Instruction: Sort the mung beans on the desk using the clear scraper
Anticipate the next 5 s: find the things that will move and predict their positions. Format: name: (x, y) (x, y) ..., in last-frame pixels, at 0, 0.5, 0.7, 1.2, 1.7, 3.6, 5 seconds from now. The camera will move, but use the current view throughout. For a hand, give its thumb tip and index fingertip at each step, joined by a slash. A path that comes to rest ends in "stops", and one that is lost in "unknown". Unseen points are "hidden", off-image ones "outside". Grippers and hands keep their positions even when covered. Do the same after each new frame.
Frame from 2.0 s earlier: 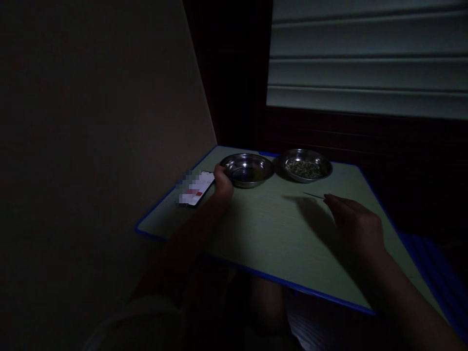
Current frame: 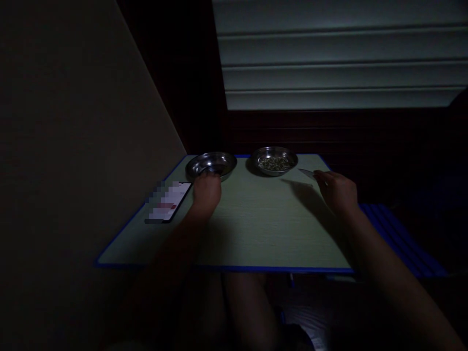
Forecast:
steel bowl of mung beans: (274, 161) (274, 161) (274, 161) (275, 160) (263, 172) (236, 192) (238, 191)
clear plastic scraper: (307, 173) (309, 172) (307, 174) (307, 175) (308, 174) (296, 181) (290, 181)
left hand: (218, 181)/(220, 181) (252, 171)/(250, 178) (253, 160)/(254, 168) (261, 158)/(258, 160) (243, 170)/(245, 170) (216, 187)/(218, 186) (227, 185)/(225, 186)
right hand: (317, 178)/(314, 173) (318, 178)/(314, 173) (317, 178)/(314, 174) (316, 179)/(313, 175) (317, 179)/(315, 174) (305, 187)/(299, 183) (298, 182)/(295, 177)

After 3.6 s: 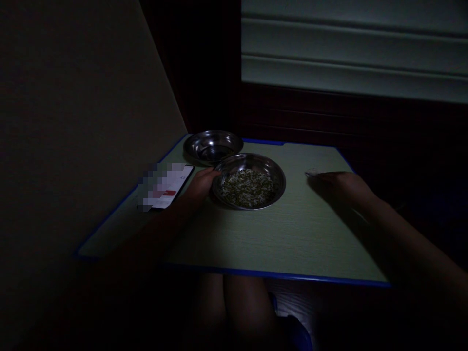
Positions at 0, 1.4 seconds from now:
left hand: (223, 174)/(226, 173) (240, 173)/(237, 173)

